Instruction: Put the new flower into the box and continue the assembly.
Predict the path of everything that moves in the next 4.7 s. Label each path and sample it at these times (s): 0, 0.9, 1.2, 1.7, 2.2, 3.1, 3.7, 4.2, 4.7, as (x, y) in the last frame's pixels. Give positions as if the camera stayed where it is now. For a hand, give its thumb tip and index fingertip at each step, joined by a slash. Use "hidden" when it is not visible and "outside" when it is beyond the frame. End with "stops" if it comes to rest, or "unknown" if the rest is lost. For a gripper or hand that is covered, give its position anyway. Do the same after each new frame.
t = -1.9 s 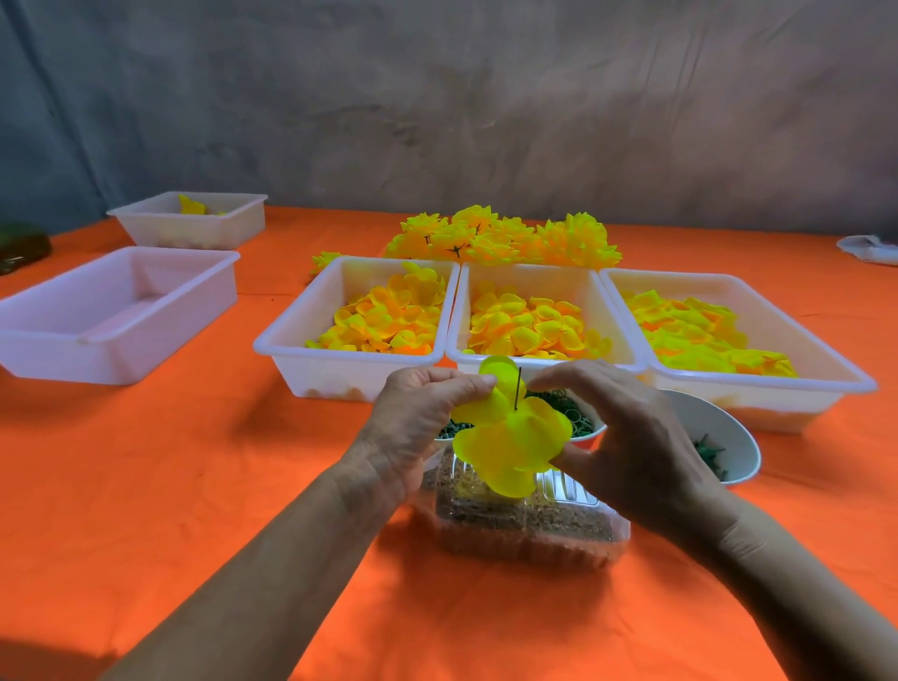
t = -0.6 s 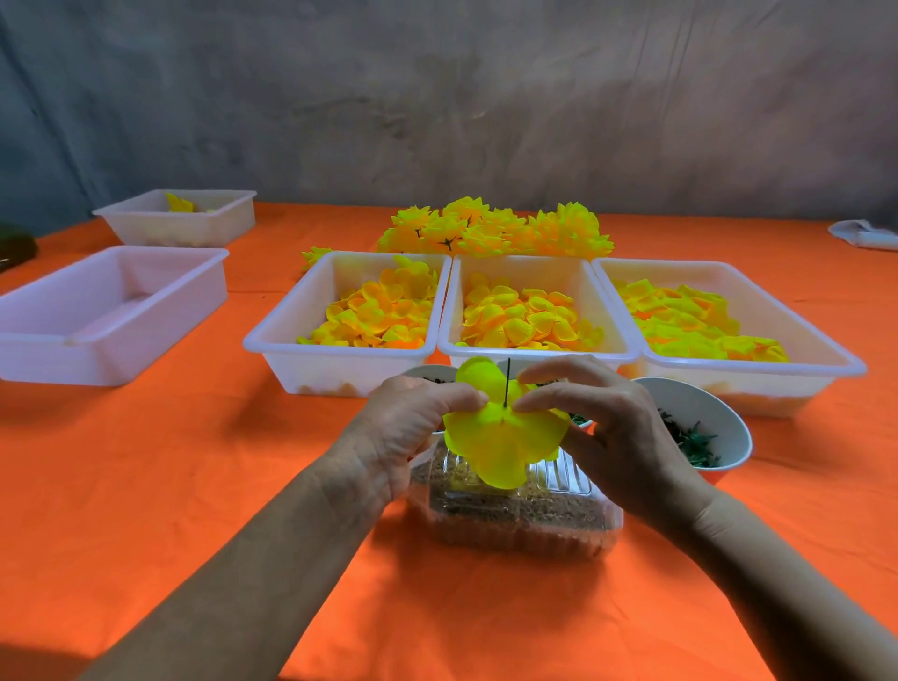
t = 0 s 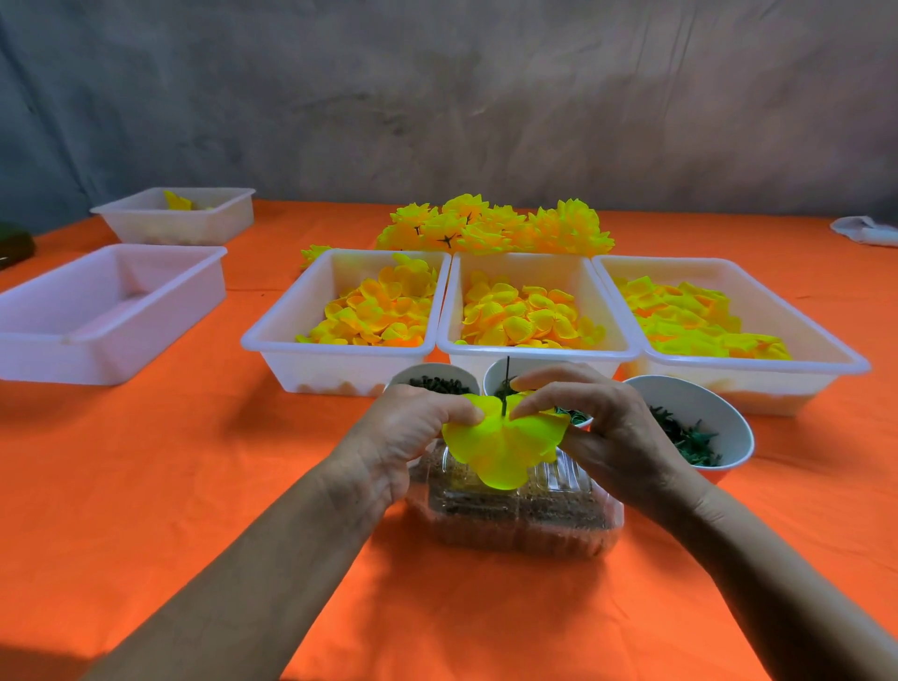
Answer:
yellow four-lobed petal layer: hidden hidden hidden hidden hidden hidden hidden (673, 322) (704, 306)
left hand: (481, 416)/(480, 406) (476, 404)/(458, 435) (479, 414)/(465, 435) (482, 405)/(475, 376) (512, 414)/(513, 395) (510, 419)/(502, 419) stops
right hand: (517, 424)/(507, 415) (532, 424)/(520, 412) (530, 410)/(543, 424) (538, 435)/(538, 434) (521, 409)/(506, 403) (506, 420)/(506, 414) (659, 325)/(667, 348) (676, 329)/(673, 335) (725, 290)/(733, 283)

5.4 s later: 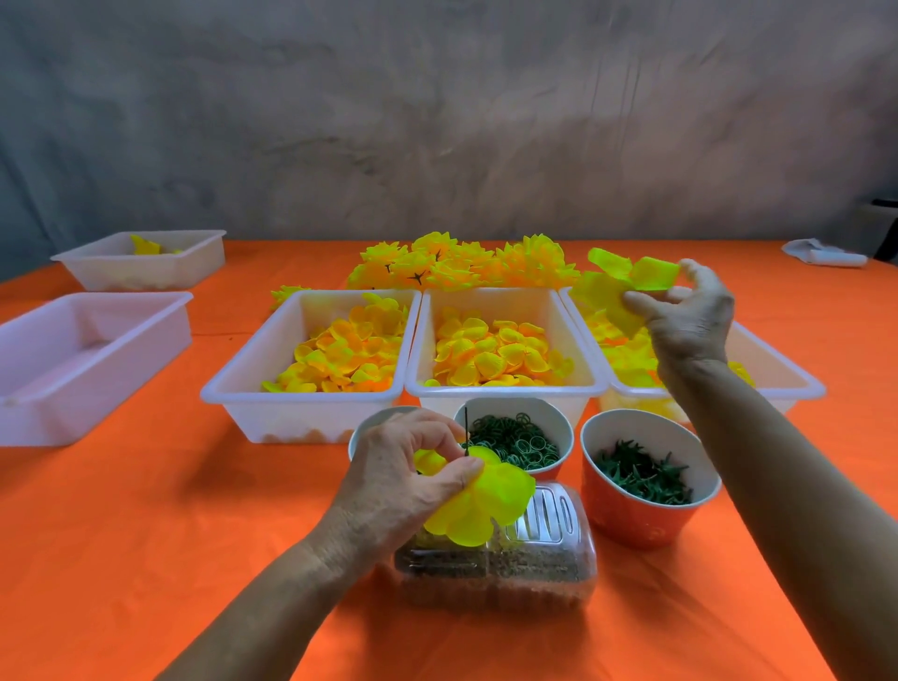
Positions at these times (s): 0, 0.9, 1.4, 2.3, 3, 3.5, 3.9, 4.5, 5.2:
yellow four-lobed petal layer: (624, 288) (483, 373) (461, 391) (452, 433) (457, 436) (465, 441) (466, 443) (465, 458) (466, 464)
left hand: (482, 462)/(466, 474) (484, 460)/(468, 469) (484, 458)/(465, 466) (482, 461)/(462, 456) (424, 456)/(447, 436) (450, 411)/(449, 428) (446, 411)/(447, 430) (458, 438)/(450, 440) (457, 451)/(448, 443)
right hand: (620, 297)/(671, 262) (479, 393)/(476, 383) (474, 418)/(453, 405) (483, 396)/(463, 398) (484, 408)/(466, 388) (493, 422)/(486, 412) (506, 439)/(488, 425) (491, 450)/(481, 442) (478, 450)/(478, 448)

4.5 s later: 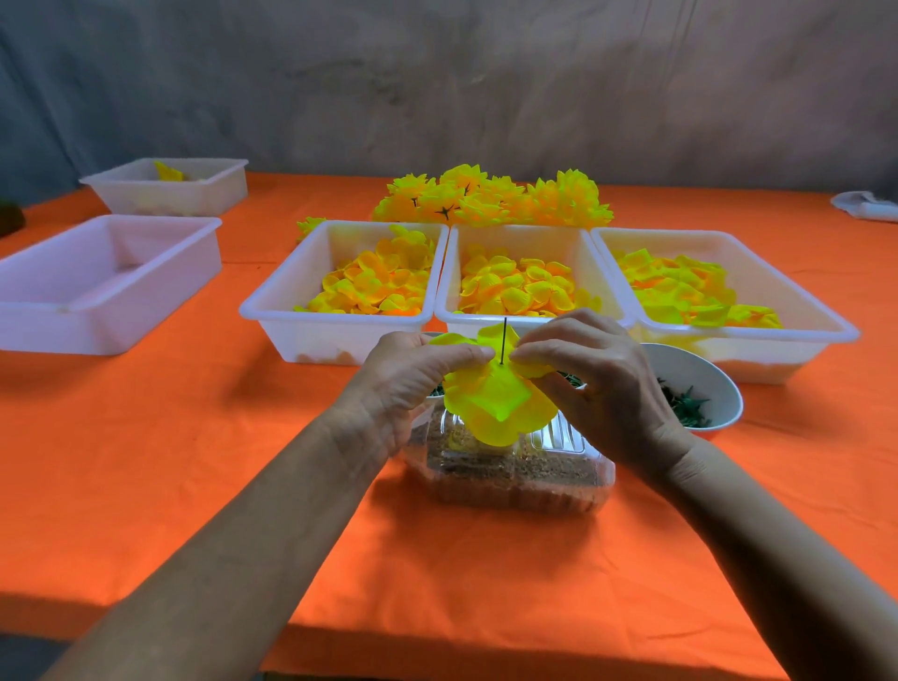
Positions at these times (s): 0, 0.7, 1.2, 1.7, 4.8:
left hand: (492, 352)/(485, 352) (489, 366)/(480, 359) (488, 378)/(469, 380) (492, 375)/(479, 340) (509, 373)/(520, 368)
right hand: (523, 364)/(514, 357) (512, 362)/(511, 362) (522, 377)/(509, 373) (522, 377)/(508, 373) (676, 331)/(648, 318)

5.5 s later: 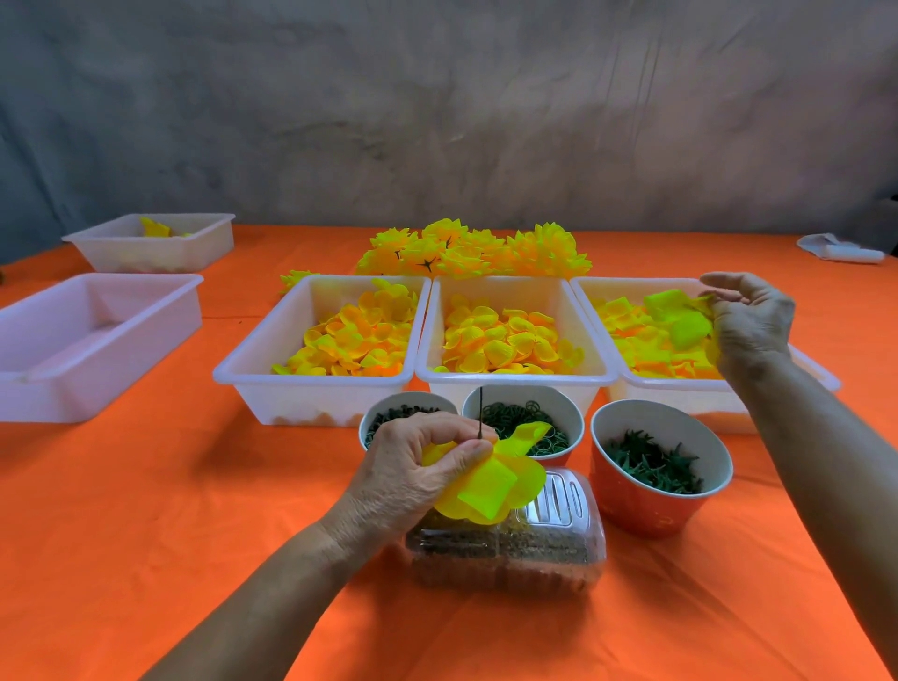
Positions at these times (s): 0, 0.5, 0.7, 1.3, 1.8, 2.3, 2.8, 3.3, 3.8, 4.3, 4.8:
yellow four-lobed petal layer: hidden (610, 322) (571, 337) (530, 356) (489, 343) (486, 324) (494, 338) (502, 353) (511, 362) (491, 377) (478, 383)
left hand: (489, 442)/(501, 439) (491, 442)/(500, 439) (493, 442)/(499, 441) (475, 412)/(486, 410) (475, 332)/(476, 319) (467, 328)/(469, 306) (476, 354)/(469, 327) (463, 387)/(436, 350) (499, 453)/(490, 445) (498, 422)/(493, 426) (495, 422)/(489, 427)

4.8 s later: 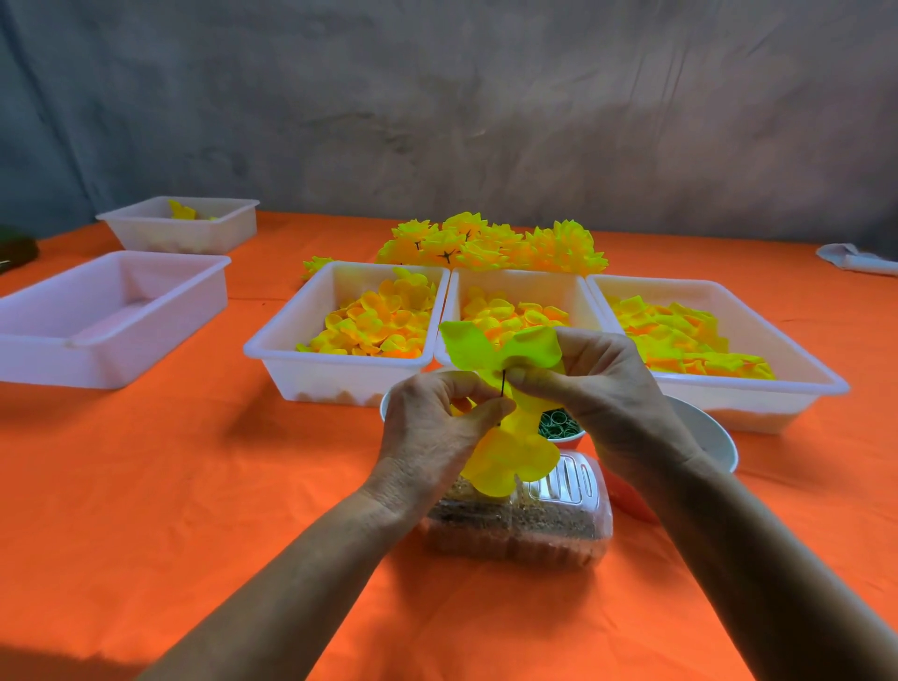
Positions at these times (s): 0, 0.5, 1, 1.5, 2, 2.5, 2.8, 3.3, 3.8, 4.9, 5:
yellow fabric flower on wire stem: (507, 449) (508, 450) (506, 456) (497, 454) (497, 454) (497, 454) (497, 454) (491, 460) (489, 457) (491, 453) (494, 451)
yellow four-lobed petal layer: (502, 359) (500, 365) (504, 380) (498, 386) (502, 373) (499, 391) (500, 396) (493, 414) (492, 420) (497, 426) (499, 427)
left hand: (514, 400)/(509, 404) (514, 397)/(508, 402) (519, 403)/(509, 385) (488, 357)/(482, 381) (475, 363)/(468, 372) (490, 368)/(471, 386) (497, 372)/(475, 386) (487, 386)/(471, 391) (494, 397)/(466, 406) (493, 411)/(459, 426) (493, 410)/(461, 428)
right hand: (511, 380)/(499, 360) (508, 382)/(508, 373) (514, 392)/(503, 383) (512, 395)/(501, 389) (516, 387)/(512, 362) (512, 422)/(506, 410) (518, 431)/(515, 410) (504, 444)/(501, 443) (501, 443)/(504, 456) (517, 456)/(518, 462) (510, 465)/(505, 452)

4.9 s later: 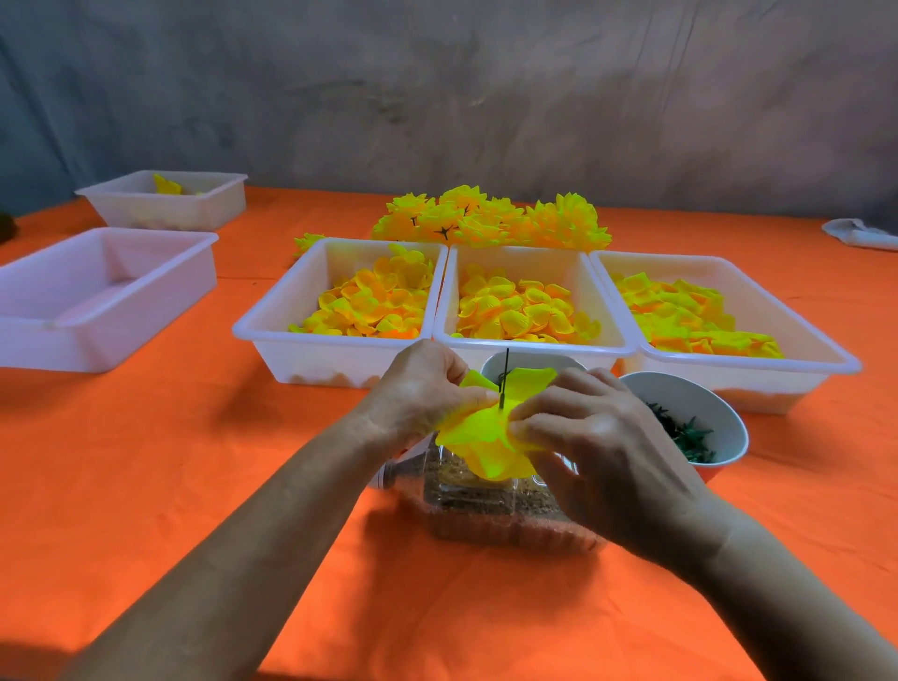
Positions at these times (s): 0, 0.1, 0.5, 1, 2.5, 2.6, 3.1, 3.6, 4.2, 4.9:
yellow fabric flower on wire stem: (494, 440) (498, 437) (500, 434) (507, 444) (512, 428) (513, 429) (513, 430) stops
yellow four-lobed petal layer: hidden hidden hidden hidden (655, 301) (651, 300) (674, 260) (573, 283) (527, 333) (529, 329)
left hand: (495, 394)/(459, 409) (495, 393)/(461, 412) (487, 386)/(479, 358) (516, 405)/(515, 400) (521, 411)/(508, 406) (521, 412)/(507, 409) (522, 413)/(503, 411) (525, 413)/(503, 412) (523, 408)/(503, 410) (528, 415)/(500, 412)
right hand: (522, 442)/(522, 448) (515, 452)/(509, 438) (500, 408)/(499, 405) (516, 422)/(503, 411) (670, 315)/(679, 318) (661, 313)/(679, 317) (666, 276)/(672, 264) (565, 307)/(563, 287) (571, 323)/(555, 315) (523, 348)/(523, 352)

